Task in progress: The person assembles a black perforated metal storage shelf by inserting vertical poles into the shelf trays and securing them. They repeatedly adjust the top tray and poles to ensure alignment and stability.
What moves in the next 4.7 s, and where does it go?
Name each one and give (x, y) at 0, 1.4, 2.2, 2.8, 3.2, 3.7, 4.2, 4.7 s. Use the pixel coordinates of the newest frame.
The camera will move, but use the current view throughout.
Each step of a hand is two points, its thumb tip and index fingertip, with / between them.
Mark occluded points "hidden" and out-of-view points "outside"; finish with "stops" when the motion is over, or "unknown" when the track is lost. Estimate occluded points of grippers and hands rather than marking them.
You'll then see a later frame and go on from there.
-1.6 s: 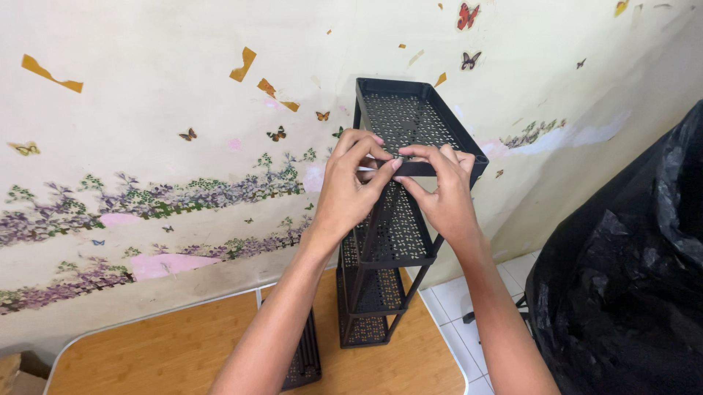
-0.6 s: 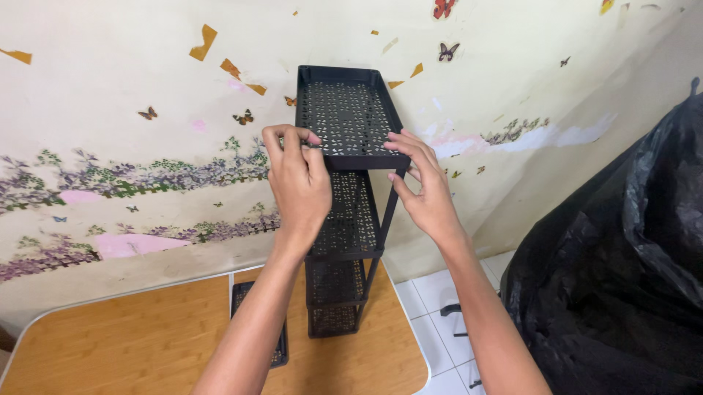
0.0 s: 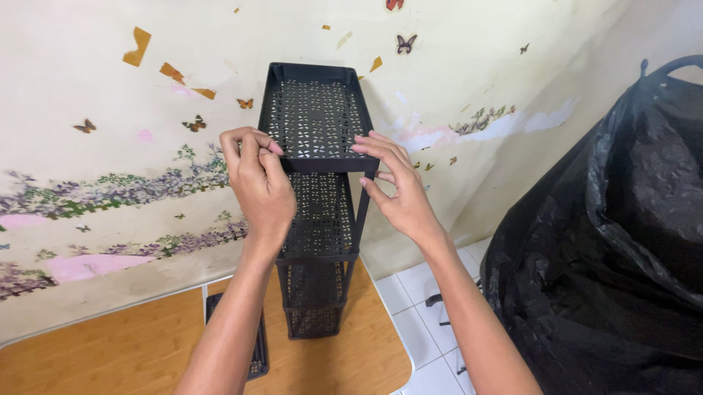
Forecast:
black perforated tiered storage shelf: (317, 206) (340, 207) (339, 223) (342, 218) (345, 222) (345, 228) (330, 233) (337, 226)
left hand: (262, 149)/(275, 153) (285, 148)/(293, 153) (265, 158)/(278, 163) (266, 152)/(281, 159) (273, 150)/(289, 159) (266, 157)/(272, 153) (373, 196)/(349, 185) (373, 175)/(362, 159)
right hand: (362, 182)/(355, 148) (376, 161)/(377, 147) (358, 168)/(359, 153) (363, 168)/(358, 131) (368, 171)/(361, 144) (364, 174)/(353, 141) (357, 175)/(349, 145) (362, 169)/(356, 149)

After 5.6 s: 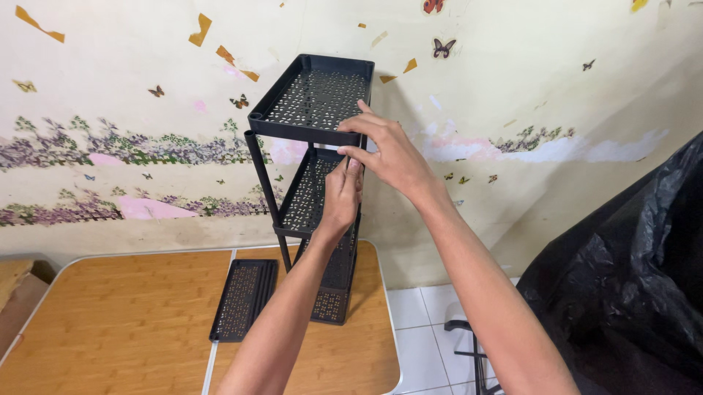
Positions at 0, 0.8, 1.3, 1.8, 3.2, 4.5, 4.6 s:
black perforated tiered storage shelf: (313, 194) (339, 194) (334, 193) (330, 194) (330, 194) (280, 194) (280, 201)
left hand: (354, 159)/(365, 172) (342, 150)/(334, 121) (340, 148)/(338, 124) (336, 152)/(322, 135) (301, 150)/(297, 126) (221, 124)/(208, 88) (226, 127)/(205, 98)
right hand: (341, 152)/(341, 132) (394, 147)/(380, 154) (395, 148)/(384, 157) (379, 153)/(380, 164) (371, 160)/(381, 116) (302, 148)/(299, 128) (298, 156)/(296, 133)

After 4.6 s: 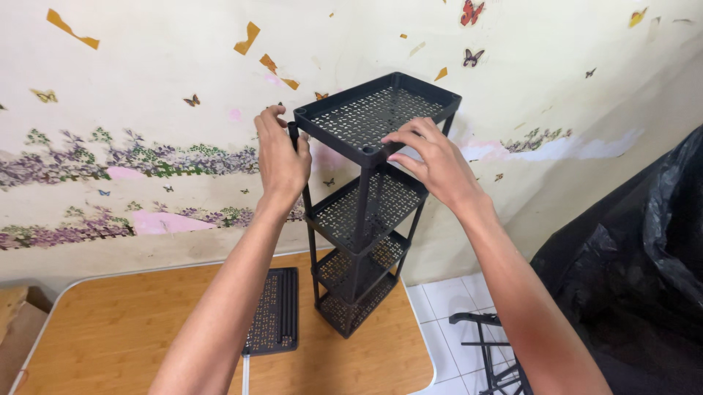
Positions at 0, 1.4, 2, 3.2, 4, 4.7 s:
black perforated tiered storage shelf: (365, 207) (387, 205) (385, 205) (388, 201) (390, 199) (396, 205)
left hand: (300, 136)/(279, 107) (334, 148)/(333, 142) (327, 150)/(336, 163) (335, 155)/(327, 159) (332, 156)/(327, 159) (340, 164)/(327, 159)
right hand: (392, 162)/(388, 140) (360, 149)/(372, 129) (357, 155)/(371, 137) stops

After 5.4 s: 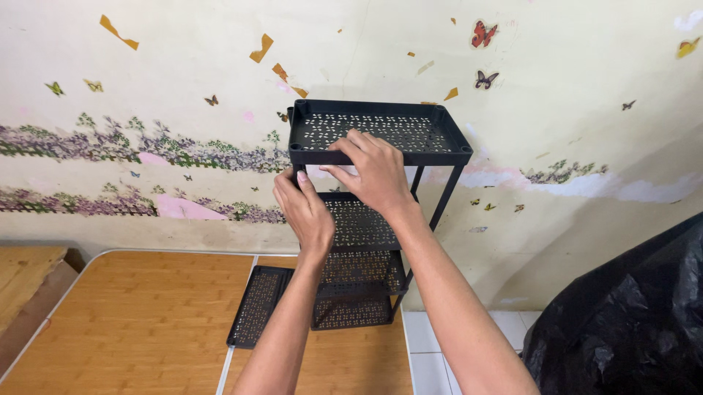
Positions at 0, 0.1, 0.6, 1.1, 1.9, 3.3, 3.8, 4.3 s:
left hand: (301, 173)/(299, 174) (305, 173)/(303, 174) (292, 167)/(308, 192) (298, 166)/(308, 176) (291, 173)/(306, 182) (286, 167)/(308, 182) (305, 162)/(306, 171) (301, 162)/(313, 172)

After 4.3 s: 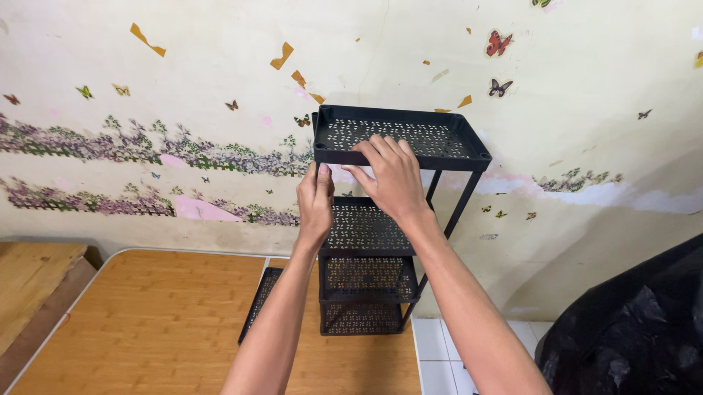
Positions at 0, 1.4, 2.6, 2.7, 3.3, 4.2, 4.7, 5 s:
black perforated tiered storage shelf: (372, 224) (385, 219) (407, 221) (409, 221) (402, 222) (382, 225) (394, 228) (398, 229)
left hand: (321, 162)/(333, 172) (337, 160)/(346, 174) (366, 159)/(369, 175) (363, 158)/(365, 167) (352, 155)/(359, 171) (318, 167)/(330, 181) (333, 140)/(321, 122) (350, 133)/(350, 113)
right hand: (345, 168)/(359, 152) (366, 164)/(382, 148) (394, 162)/(412, 150) (393, 163)/(411, 150) (390, 165)/(408, 150) (363, 176)/(378, 159) (399, 182)/(417, 166) (411, 186)/(428, 171)

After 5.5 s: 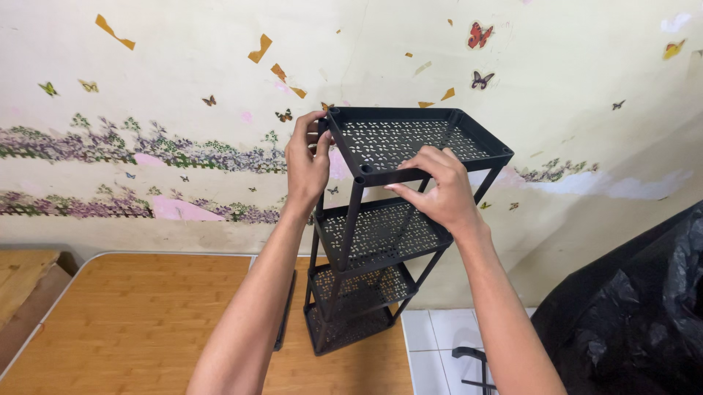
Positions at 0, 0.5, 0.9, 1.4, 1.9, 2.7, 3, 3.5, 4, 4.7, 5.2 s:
black perforated tiered storage shelf: (380, 232) (371, 234) (364, 237) (362, 230) (368, 224) (367, 226) (372, 224) (374, 225) (366, 232) (393, 240) (417, 242)
left hand: (328, 133)/(326, 112) (314, 135)/(311, 119) (306, 124)/(305, 115) (302, 127)/(296, 113) (328, 144)/(320, 131) (304, 148)/(296, 130) (305, 137)/(305, 127) (299, 120)/(295, 115) (324, 127)/(283, 116) (413, 165)/(358, 141) (399, 149)/(373, 129)
right hand: (390, 189)/(407, 172) (378, 192)/(397, 173) (363, 197)/(382, 179) (346, 188)/(362, 170) (352, 178)/(369, 164) (414, 176)/(419, 157) (458, 174)/(455, 157) (445, 183)/(445, 160) (460, 147)/(452, 141) (492, 162)/(481, 165) (504, 170)/(491, 161)

